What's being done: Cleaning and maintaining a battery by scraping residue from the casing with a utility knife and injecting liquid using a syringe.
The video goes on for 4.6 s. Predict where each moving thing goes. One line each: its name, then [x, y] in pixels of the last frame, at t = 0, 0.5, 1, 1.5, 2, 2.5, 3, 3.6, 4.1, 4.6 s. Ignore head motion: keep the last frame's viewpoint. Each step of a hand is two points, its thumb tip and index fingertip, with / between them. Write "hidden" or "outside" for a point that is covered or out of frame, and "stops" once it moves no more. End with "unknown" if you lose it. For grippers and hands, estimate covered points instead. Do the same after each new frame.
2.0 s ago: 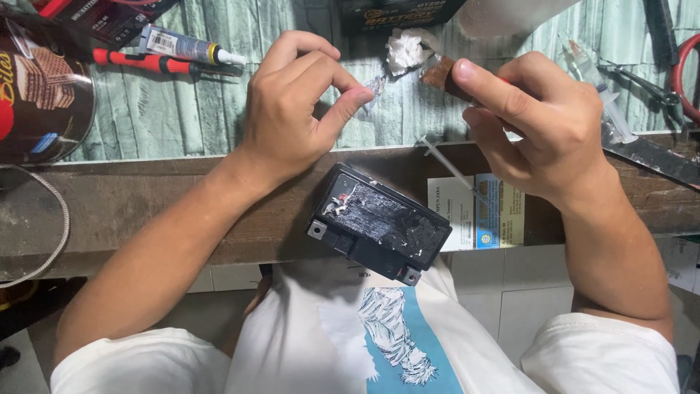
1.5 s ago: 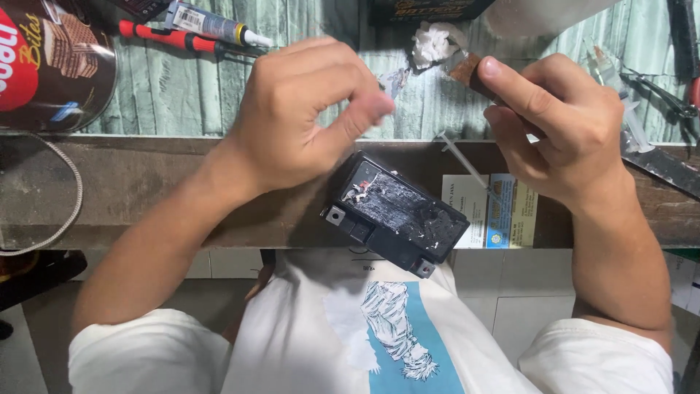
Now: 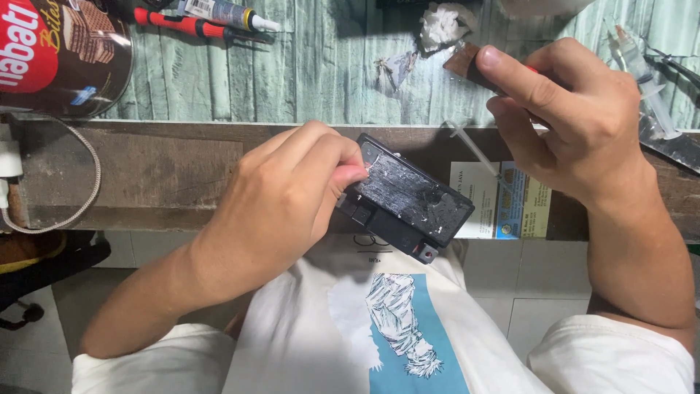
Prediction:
black battery: [407, 199] [394, 199] stops
red-handled utility knife: [489, 72] [457, 153] [456, 152] [461, 153] [463, 155] [460, 153] stops
scrap of peeled label residue: [369, 167] [359, 175] [393, 77] hidden hidden hidden hidden hidden hidden hidden
left hand: [358, 161]/[347, 173] [351, 157]/[343, 164] [386, 60]/[375, 67] [409, 58]/[425, 24] [397, 57]/[409, 22] [393, 168]/[381, 152] [368, 137]/[380, 135] [371, 148]/[373, 151] [373, 167]/[373, 151] [375, 186]/[369, 150]
right hand: [508, 87]/[490, 58] [425, 209]/[428, 102] [423, 208]/[433, 101] stops

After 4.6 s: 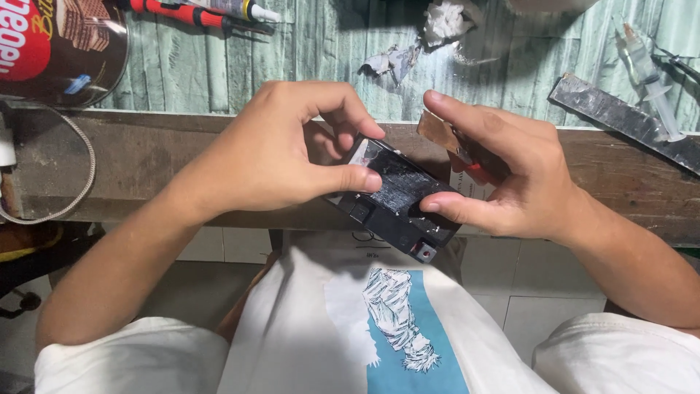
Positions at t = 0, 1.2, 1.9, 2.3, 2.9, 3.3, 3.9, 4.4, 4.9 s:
red-handled utility knife: [462, 151] [458, 152] [460, 152] [474, 156] [474, 156] [474, 157] [474, 157] [477, 157] [494, 132]
left hand: [379, 184]/[373, 147] [396, 143]/[367, 149] [386, 138]/[372, 148] [390, 58]/[390, 73] [405, 70]/[383, 49] [380, 58]/[384, 58] [363, 208]/[364, 186] [384, 197]/[357, 196] [442, 203]/[413, 227]
right hand: [424, 205]/[438, 100] [423, 204]/[433, 103] [425, 205]/[434, 103] [425, 205]/[447, 103] [425, 207]/[447, 104] [426, 206]/[448, 107] [425, 208]/[447, 107] [427, 209]/[452, 105] [491, 156]/[484, 79]

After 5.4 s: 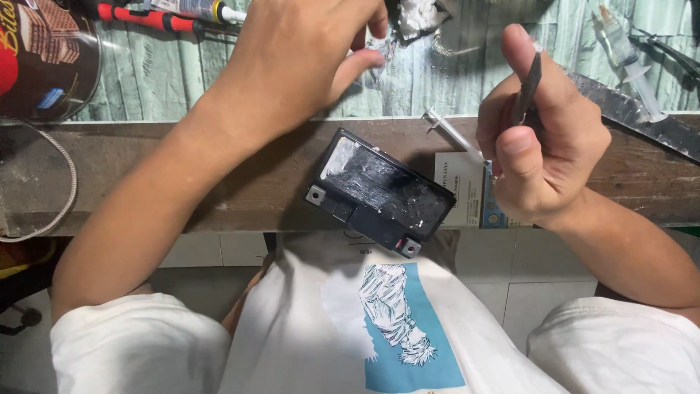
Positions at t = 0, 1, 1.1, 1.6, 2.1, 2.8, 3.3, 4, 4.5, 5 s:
black battery: [381, 192] [386, 203] [385, 188] [390, 177] [385, 176] [388, 176] stops
red-handled utility knife: [523, 104] [442, 208] [426, 234] [424, 245] [432, 248] [432, 246] [428, 239] stops
left hand: [383, 61]/[366, 34] [384, 248]/[342, 174] [380, 235]/[334, 171] [375, 230]/[343, 159] [367, 228]/[340, 161] [342, 188]/[342, 162] [337, 185]/[344, 161] stops
right hand: [518, 128]/[515, 37] [453, 227]/[415, 197] [440, 257]/[391, 225] [429, 297]/[387, 229] [446, 293]/[393, 230] [447, 292]/[392, 229] [445, 282]/[389, 223] [445, 286]/[388, 222] [441, 289]/[389, 222] [439, 284]/[384, 219]

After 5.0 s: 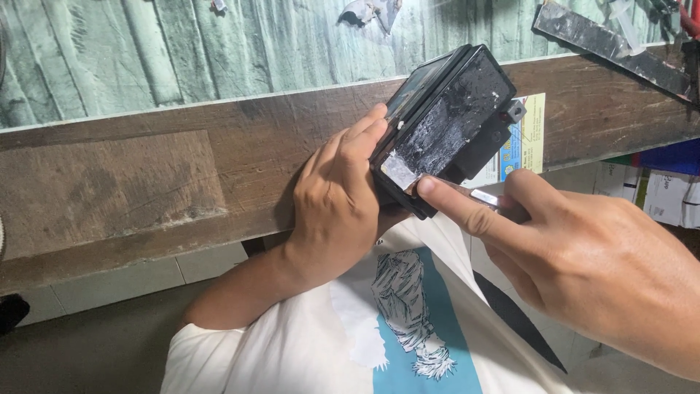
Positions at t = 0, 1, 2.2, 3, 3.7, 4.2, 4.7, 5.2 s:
red-handled utility knife: [479, 197] [484, 197] [483, 196] [471, 177] [485, 193] [484, 191] [477, 188] [474, 186]
left hand: [373, 152]/[380, 124] [429, 197]/[379, 122] [389, 146]/[381, 125] [392, 146]/[382, 126] [385, 149]/[380, 122] [388, 147]/[380, 125] [386, 143]/[382, 128] [381, 145]/[381, 127]
right hand: [495, 242]/[433, 185] [498, 241]/[435, 185] [494, 245]/[432, 180] [486, 233]/[427, 161] [501, 240]/[436, 178] [494, 237]/[431, 173] [492, 230]/[426, 169] [486, 237]/[422, 166]

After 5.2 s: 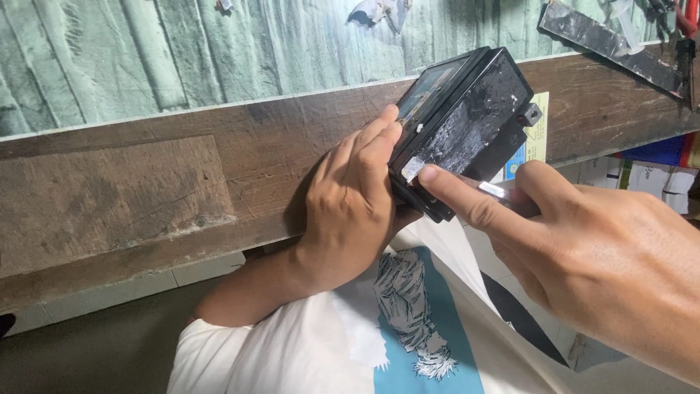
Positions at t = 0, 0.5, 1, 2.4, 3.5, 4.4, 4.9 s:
red-handled utility knife: [487, 188] [495, 193] [486, 186] outside [485, 9] outside outside
left hand: [393, 148]/[394, 132] [418, 161]/[397, 132] [396, 147]/[396, 131] [447, 166]/[431, 169] outside outside [475, 167]/[457, 78]
right hand: [498, 239]/[435, 169] [507, 238]/[447, 177] [504, 233]/[437, 169] outside [465, 16]/outside outside [481, 3]/outside

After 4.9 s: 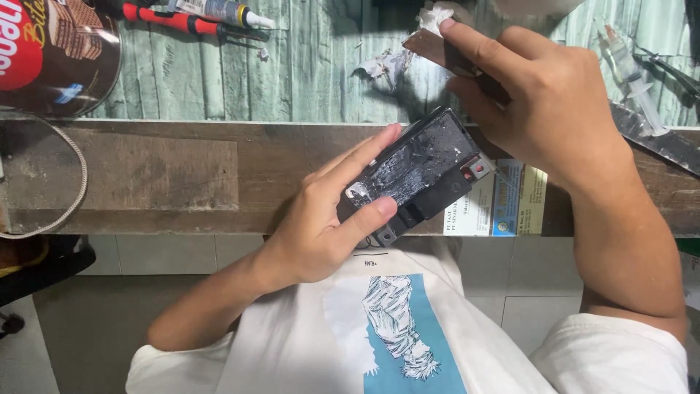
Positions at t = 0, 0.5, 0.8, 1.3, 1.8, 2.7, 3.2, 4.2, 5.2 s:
red-handled utility knife: [459, 62] [474, 54] [489, 139] [456, 228] [440, 218] [435, 217] [428, 214] [425, 210] [430, 204]
left hand: [390, 200]/[392, 130] [352, 177]/[386, 135] [393, 263]/[367, 133] [396, 263]/[372, 147] [395, 257]/[366, 148] [395, 258]/[366, 148] [399, 254]/[373, 146] [398, 256]/[373, 148] [395, 264]/[372, 147]
right hand: [460, 76]/[450, 27] [462, 69]/[463, 15] [486, 160]/[456, 127] [476, 272]/[407, 214] [460, 267]/[397, 203] [451, 263]/[391, 201] [454, 264]/[386, 196] [440, 257]/[385, 195] [430, 242]/[387, 192]

